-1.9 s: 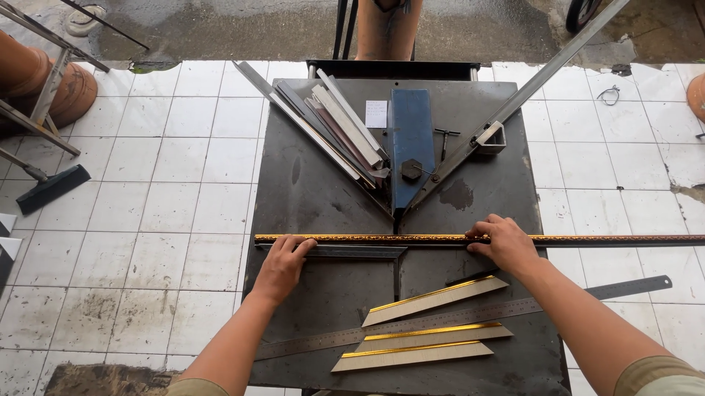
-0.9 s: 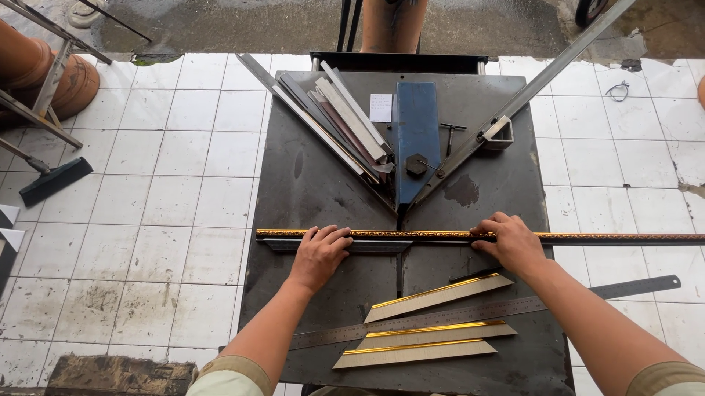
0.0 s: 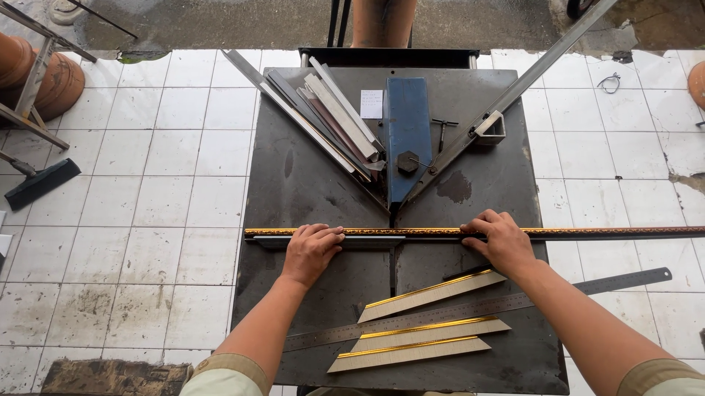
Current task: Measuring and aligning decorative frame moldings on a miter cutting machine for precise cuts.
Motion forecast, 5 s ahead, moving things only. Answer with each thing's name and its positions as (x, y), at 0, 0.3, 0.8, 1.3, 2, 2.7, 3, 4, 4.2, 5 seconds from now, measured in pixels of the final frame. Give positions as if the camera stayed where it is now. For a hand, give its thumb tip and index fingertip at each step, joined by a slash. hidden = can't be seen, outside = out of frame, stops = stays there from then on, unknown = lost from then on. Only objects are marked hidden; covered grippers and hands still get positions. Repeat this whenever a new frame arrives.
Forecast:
long gold-patterned molding strip: (475, 233) (464, 231) (460, 229) (461, 228) (459, 226) (457, 216) (459, 200) (553, 221) (553, 222) (545, 227)
dark mitered molding piece: (328, 241) (310, 236) (303, 232) (304, 232) (301, 231) (302, 220) (304, 205) (314, 252) (325, 263) (336, 292)
short gold-patterned molding piece: hidden hidden hidden hidden hidden hidden hidden (305, 243) (304, 254) (315, 256)
left hand: (342, 247)/(342, 244) (321, 243)/(320, 239) (315, 238)/(314, 233) (314, 237)/(313, 232) (311, 234)/(311, 229) (310, 224)/(308, 219) (311, 210)/(310, 204) (321, 260)/(325, 249) (334, 271)/(338, 261) (344, 260)/(345, 254)
right hand: (466, 243)/(467, 235) (443, 239)/(446, 232) (437, 234)/(439, 227) (437, 233)/(438, 224) (441, 231)/(437, 222) (440, 219)/(437, 211) (440, 206)/(438, 197) (438, 228)/(436, 220) (438, 229)/(436, 220) (419, 238)/(416, 228)

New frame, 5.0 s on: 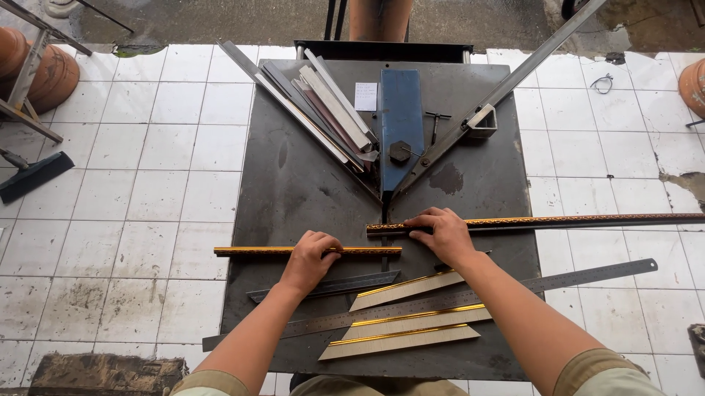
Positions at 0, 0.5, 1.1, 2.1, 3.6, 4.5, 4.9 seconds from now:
long gold-patterned molding strip: (535, 222) (547, 222) (524, 222) (468, 225) (462, 223) (446, 213) (446, 215)
short gold-patterned molding piece: (308, 251) (330, 245) (329, 242) (323, 238) (314, 234) (296, 218) (296, 220)
left hand: (337, 255)/(338, 249) (373, 244)/(380, 234) (369, 243)/(371, 227) (359, 238)/(368, 236) (350, 234)/(355, 233) (330, 222)/(335, 221) (331, 221)/(335, 221)
right hand: (412, 233)/(409, 223) (434, 224)/(422, 216) (451, 223)/(452, 215) (445, 227)/(445, 219) (447, 232)/(441, 221) (430, 221)/(426, 210) (431, 221)/(426, 212)

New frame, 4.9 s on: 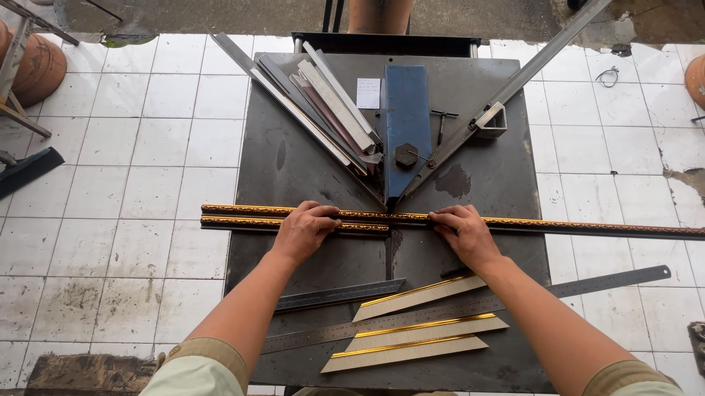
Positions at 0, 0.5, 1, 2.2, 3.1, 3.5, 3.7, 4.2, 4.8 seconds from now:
long gold-patterned molding strip: (454, 221) (457, 222) (458, 220) (470, 219) (527, 225) (529, 227) (505, 227) (480, 227) (459, 227)
left hand: (332, 227)/(337, 226) (332, 227)/(337, 226) (332, 227)/(338, 225) (333, 223)/(336, 221) (329, 243)/(356, 223) stops
right hand: (437, 227)/(432, 217) (437, 228)/(432, 218) (437, 228)/(432, 219) (436, 225)/(432, 215) (418, 219)/(410, 212) (488, 225)/(485, 218) (443, 224)/(443, 216) (450, 230)/(445, 223) (440, 227)/(441, 219)

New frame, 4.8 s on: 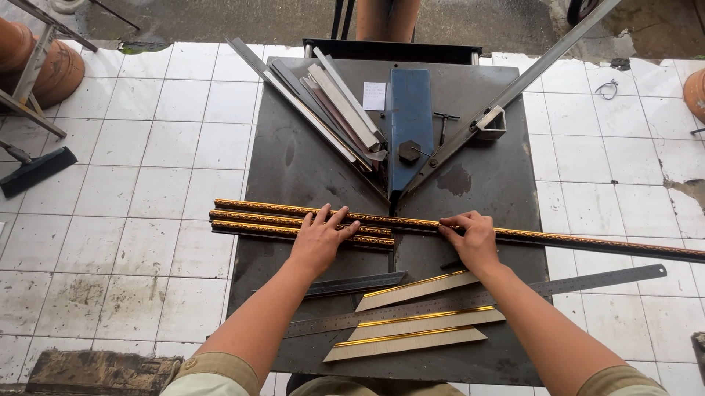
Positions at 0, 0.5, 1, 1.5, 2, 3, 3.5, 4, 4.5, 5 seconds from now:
long gold-patterned molding strip: (460, 230) (460, 230) (463, 231) (461, 223) (457, 218) (550, 217) (555, 224) (552, 228) (532, 229) (523, 239)
short gold-patterned molding piece: (303, 234) (298, 234) (298, 233) (299, 221) (298, 221) (302, 211) (301, 222) (299, 239) (300, 244) (301, 245)
short gold-patterned molding piece: (301, 223) (299, 223) (298, 222) (299, 211) (298, 212) (302, 202) (301, 213) (299, 229) stops
short gold-patterned molding piece: hidden hidden hidden hidden hidden (304, 192) (302, 204) (299, 220) stops
left hand: (335, 240)/(357, 228) (333, 238)/(357, 227) (335, 235)/(356, 226) (335, 223)/(356, 215) (336, 225)/(355, 215) (338, 213)/(358, 205) (336, 228)/(356, 217) (336, 242)/(356, 233) (335, 249)/(354, 239) (338, 245)/(354, 240)
right hand: (443, 230)/(443, 222) (438, 230)/(438, 223) (447, 238)/(443, 223) (446, 227)/(441, 213) (446, 226)/(440, 212) (446, 215)/(442, 201) (447, 225)/(443, 212) (449, 222)/(444, 215) (417, 226)/(412, 218) (475, 231)/(476, 226)

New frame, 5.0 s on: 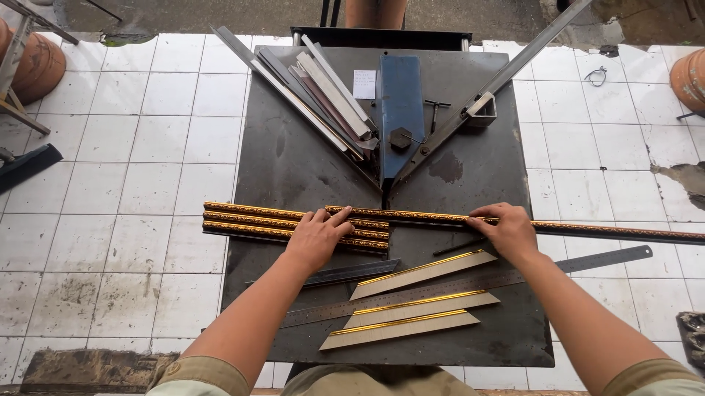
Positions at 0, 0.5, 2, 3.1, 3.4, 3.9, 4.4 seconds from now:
long gold-patterned molding strip: (515, 224) (471, 220) (455, 217) (451, 203) (451, 202) (537, 192) (540, 196)
short gold-patterned molding piece: (295, 236) (295, 235) (293, 236) (291, 223) (291, 222) (292, 207) (293, 210)
short gold-patterned molding piece: (295, 225) (296, 224) (295, 226) (291, 213) (291, 212) (292, 197) (294, 201)
short gold-patterned molding piece: (296, 216) (296, 215) (296, 215) (292, 204) (292, 203) (294, 188) (294, 192)
left hand: (332, 236)/(349, 230) (328, 240)/(345, 233) (321, 242)/(346, 234) (326, 226)/(340, 218) (326, 226)/(340, 217) (328, 211)/(341, 203) (328, 217)/(342, 206)
right hand: (469, 219)/(469, 213) (408, 217)/(402, 208) (433, 218)/(428, 211) (432, 210)/(426, 197) (432, 209)/(426, 196) (431, 196)/(426, 183) (430, 200)/(426, 187)

